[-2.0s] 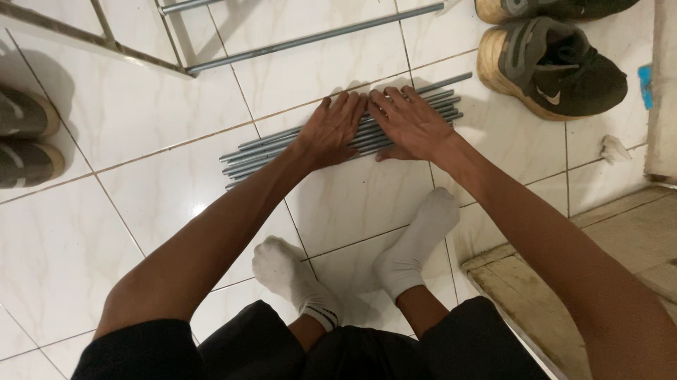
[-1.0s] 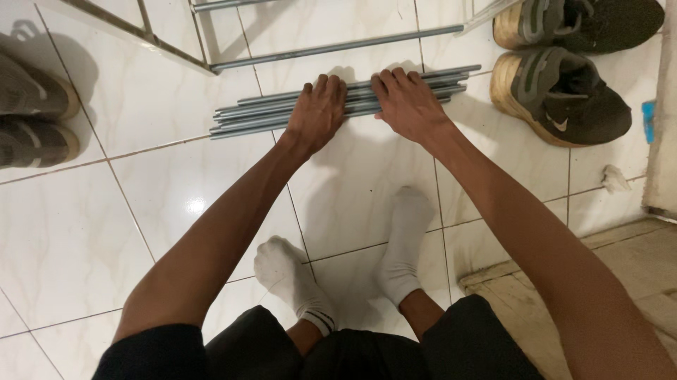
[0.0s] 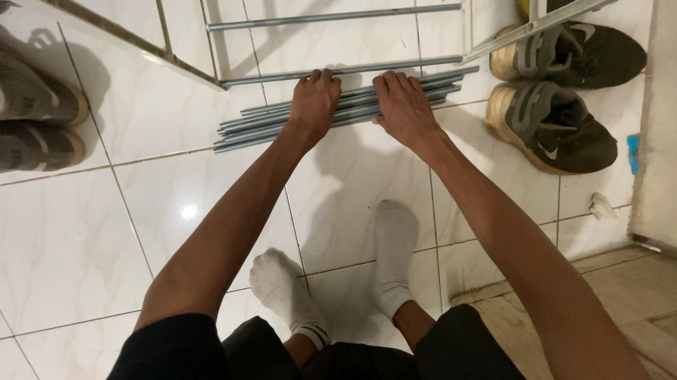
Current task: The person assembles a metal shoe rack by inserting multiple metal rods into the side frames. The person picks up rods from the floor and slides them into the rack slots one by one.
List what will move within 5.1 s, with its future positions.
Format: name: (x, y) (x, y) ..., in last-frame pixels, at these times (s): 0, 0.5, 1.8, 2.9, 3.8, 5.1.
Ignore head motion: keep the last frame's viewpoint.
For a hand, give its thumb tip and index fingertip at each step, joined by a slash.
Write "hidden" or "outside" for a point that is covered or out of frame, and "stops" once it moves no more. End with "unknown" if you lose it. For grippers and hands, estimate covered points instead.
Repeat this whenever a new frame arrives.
bundle of gray metal rods: (344, 109) (367, 86) stops
gray metal rod: hidden (363, 77) outside outside outside outside
left hand: (321, 107)/(329, 91) (332, 93)/(346, 73) outside (247, 19)/outside (258, 20)/outside (258, 15)/outside
right hand: (376, 122)/(378, 87) (366, 103)/(375, 76) outside outside outside outside

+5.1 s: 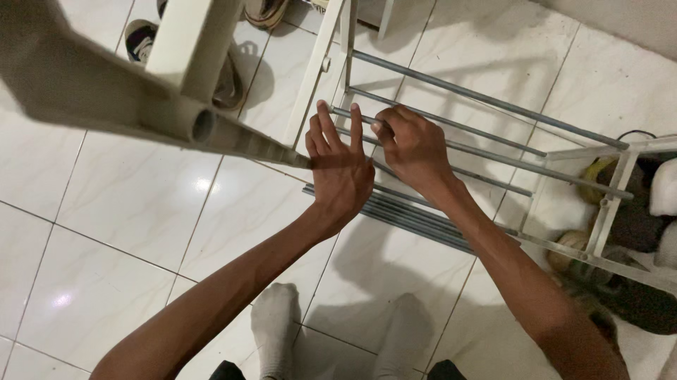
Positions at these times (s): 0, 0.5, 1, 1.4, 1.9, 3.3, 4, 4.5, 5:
gray metal rod: (476, 151) (475, 154) (474, 156) (478, 154) (480, 158) (494, 162) (495, 161) (489, 161) (474, 163)
left hand: (361, 159)/(350, 105) (370, 159)/(349, 107) (356, 153)/(349, 105) (358, 155)/(352, 104) (359, 152)/(354, 104) (457, 182)/(482, 145) (595, 207)/(625, 179) (603, 206)/(646, 194) (601, 205)/(627, 200)
right hand: (375, 125)/(380, 125) (365, 120)/(371, 132) (361, 124)/(362, 115) (366, 120)/(359, 115) (369, 122)/(369, 113) (498, 171)/(508, 160) (603, 214)/(666, 201) (603, 222)/(652, 204) (604, 231)/(644, 202)

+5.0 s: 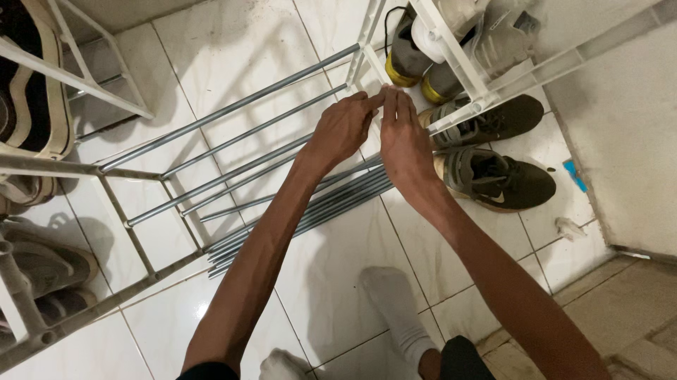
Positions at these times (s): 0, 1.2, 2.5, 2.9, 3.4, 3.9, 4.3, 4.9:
left hand: (372, 113)/(384, 95) (372, 118)/(392, 93) (379, 100)/(378, 95) (378, 101)/(378, 96) (377, 99)/(378, 93) (359, 110)/(348, 114) (360, 107)/(351, 115) (330, 124)/(319, 122)
right hand: (393, 127)/(391, 88) (393, 134)/(392, 95) (391, 132)/(390, 88) (392, 134)/(391, 90) (390, 134)/(389, 88) (383, 128)/(398, 85) (374, 128)/(397, 89) (364, 129)/(381, 92)

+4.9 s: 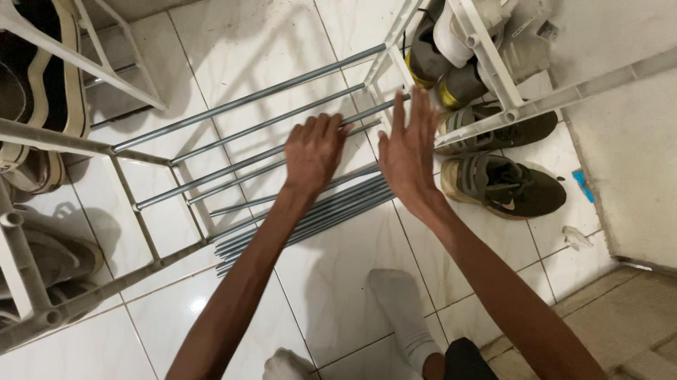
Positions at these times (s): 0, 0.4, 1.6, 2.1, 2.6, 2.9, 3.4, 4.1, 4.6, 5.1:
gray metal rod: (305, 190) (305, 190) (305, 190) (305, 190) (305, 190) (305, 190) (305, 190) (305, 190) (313, 195) (312, 205)
left hand: (349, 126)/(338, 123) (333, 136)/(323, 136) (377, 109)/(367, 112) (383, 101)/(371, 122) (375, 109)/(367, 108) (372, 109)/(362, 112) (375, 103)/(365, 114) (334, 187)/(330, 173) (306, 209)/(313, 195) (305, 198)/(308, 184)
right hand: (382, 132)/(402, 95) (342, 129)/(340, 120) (392, 117)/(420, 79) (393, 118)/(420, 79) (393, 117)/(424, 76) (389, 117)/(422, 74) (385, 124)/(418, 79) (374, 173)/(371, 147) (365, 192)/(354, 180) (352, 188)/(352, 180)

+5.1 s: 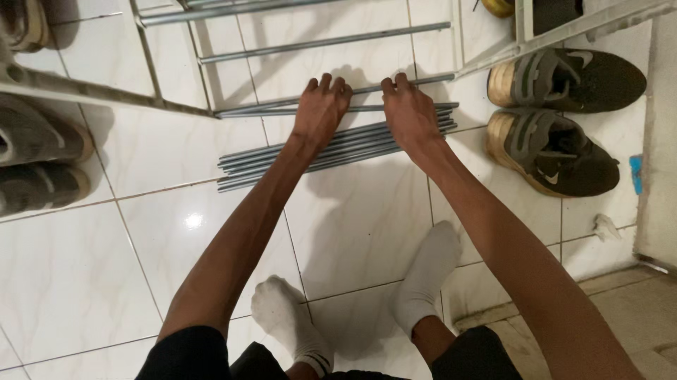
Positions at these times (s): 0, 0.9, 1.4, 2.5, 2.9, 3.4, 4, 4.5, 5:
gray metal rod: (341, 109) (343, 105) (340, 86) (336, 96) (321, 75) (323, 68) (339, 68) (309, 73) (332, 74)
left hand: (332, 103)/(339, 87) (331, 112)/(334, 102) (323, 95)/(337, 82) (210, 128)/(189, 95) (156, 116)/(94, 79) (161, 109)/(101, 78) (167, 111)/(108, 77) (173, 123)/(104, 76) (178, 128)/(103, 72)
right hand: (389, 100)/(390, 91) (402, 109)/(392, 97) (371, 107)/(375, 93) (233, 101)/(246, 81) (189, 87)/(194, 74) (182, 87)/(184, 74) (199, 86)/(207, 78) (156, 87)/(152, 77) (174, 80)/(184, 81)

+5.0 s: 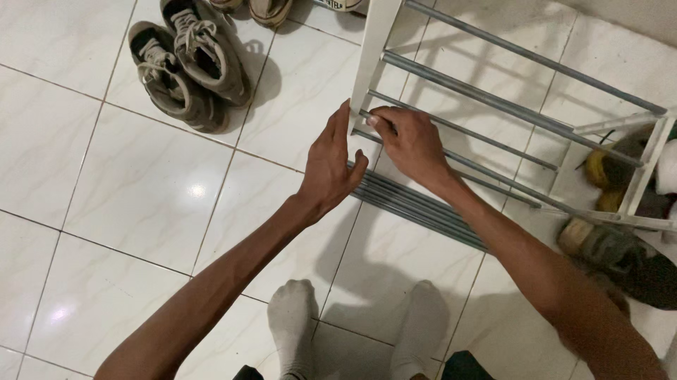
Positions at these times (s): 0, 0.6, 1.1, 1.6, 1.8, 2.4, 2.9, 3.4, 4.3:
gray metal rod: (492, 174) (488, 164) (487, 165) (490, 162) (482, 158) (487, 175) (476, 159) (491, 163) (495, 163)
left hand: (359, 154)/(346, 98) (363, 155)/(342, 98) (366, 157)/(344, 98) (366, 159)/(352, 114) (381, 168)/(384, 134) (474, 186)/(493, 169) (542, 199)/(569, 184) (612, 205)/(626, 200) (610, 202)/(638, 199)
right hand: (373, 122)/(373, 123) (366, 121)/(369, 115) (365, 113)/(362, 114) (366, 114)/(371, 113) (388, 128)/(396, 122) (503, 190)/(513, 177) (588, 218)/(601, 206) (641, 208)/(663, 214) (654, 210)/outside

